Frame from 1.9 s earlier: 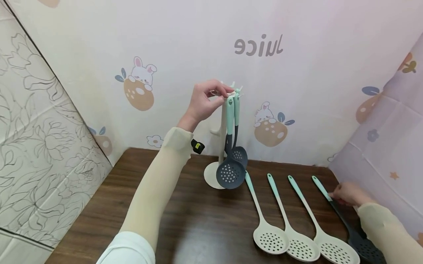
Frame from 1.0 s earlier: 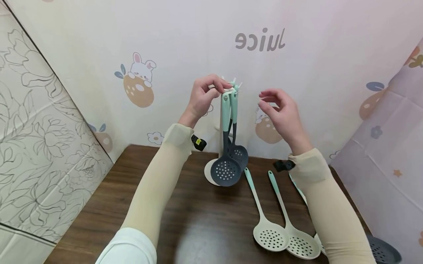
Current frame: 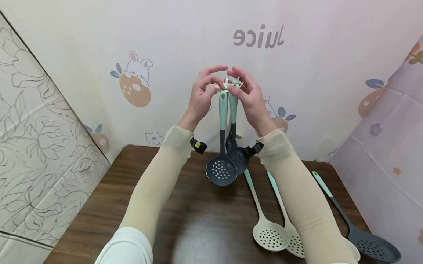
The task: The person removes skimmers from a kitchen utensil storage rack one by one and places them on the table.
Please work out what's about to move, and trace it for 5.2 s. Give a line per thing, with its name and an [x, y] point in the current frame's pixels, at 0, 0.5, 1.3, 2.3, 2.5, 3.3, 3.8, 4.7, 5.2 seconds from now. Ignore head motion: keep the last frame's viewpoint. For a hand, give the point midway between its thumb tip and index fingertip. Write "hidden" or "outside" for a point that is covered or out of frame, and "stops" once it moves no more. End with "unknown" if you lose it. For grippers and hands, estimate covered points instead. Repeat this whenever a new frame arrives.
dark gray skimmer with mint handle: [223, 143] [223, 143] [223, 143] [223, 142] [222, 143] [222, 139] [218, 142] [212, 152] [209, 160]
left hand: [225, 87] [225, 86] [226, 105] [234, 120] [234, 120] [231, 118] [227, 117] [220, 127] [218, 134]
right hand: [237, 77] [232, 85] [234, 84] [238, 84] stops

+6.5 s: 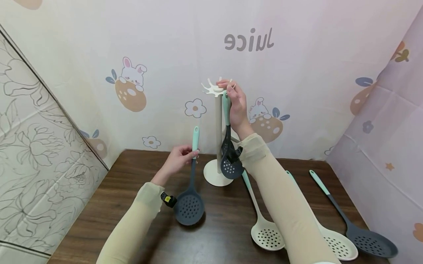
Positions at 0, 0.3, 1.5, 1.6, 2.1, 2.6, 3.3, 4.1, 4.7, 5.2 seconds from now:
dark gray skimmer with mint handle: [193, 178] [191, 182] [190, 191] [190, 191] [189, 194] [189, 194] [188, 194] [189, 197] [188, 199] [187, 201]
left hand: [205, 153] [204, 156] [204, 167] [205, 167] [204, 170] [203, 172] [200, 173] [200, 178] [199, 181] [198, 183]

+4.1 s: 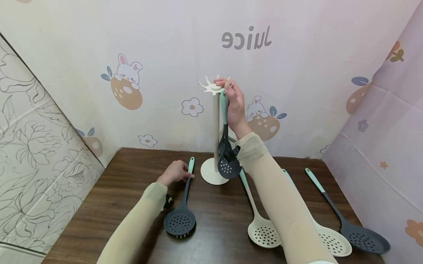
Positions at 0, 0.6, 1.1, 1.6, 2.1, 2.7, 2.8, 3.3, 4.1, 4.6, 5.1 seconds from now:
dark gray skimmer with mint handle: [186, 196] [185, 198] [184, 201] [185, 201] [184, 201] [184, 201] [184, 200] [184, 199] [183, 201] [181, 204] [181, 204]
dark gray skimmer with mint handle: [225, 138] [225, 138] [225, 138] [225, 142] [222, 144] [218, 145] stops
left hand: [197, 178] [196, 180] [195, 182] [194, 182] [194, 182] [195, 182] [195, 182] [195, 180] [195, 176] [212, 146] [226, 141]

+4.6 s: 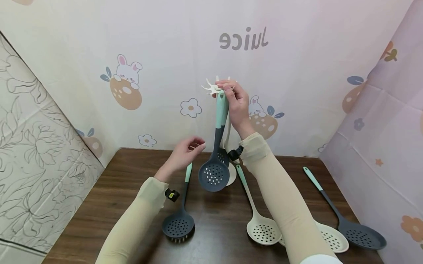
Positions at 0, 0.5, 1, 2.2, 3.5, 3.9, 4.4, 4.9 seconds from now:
left hand: [211, 145] [224, 141] [226, 144] stops

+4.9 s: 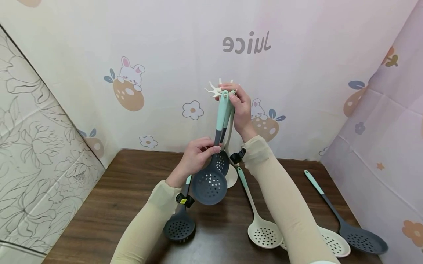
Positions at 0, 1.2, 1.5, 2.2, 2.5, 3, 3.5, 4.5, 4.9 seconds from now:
dark gray skimmer with mint handle: [215, 152] [217, 156] [220, 158] [218, 160] [214, 159] [204, 162] [197, 167] [180, 168] [175, 167]
left hand: [227, 148] [229, 151] [232, 154] [229, 157] [226, 158] [215, 160] [208, 163] [189, 164] [184, 162]

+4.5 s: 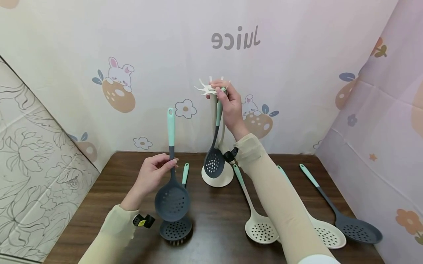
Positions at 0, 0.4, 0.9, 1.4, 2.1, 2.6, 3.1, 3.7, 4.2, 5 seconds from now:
dark gray skimmer with mint handle: [172, 168] [168, 167] [161, 169] [155, 171] [145, 174] [140, 178] [139, 184] [138, 191] [141, 194] [148, 199]
left hand: [182, 164] [177, 162] [170, 163] [165, 164] [154, 165] [149, 169] [147, 175] [147, 183] [150, 185] [158, 193]

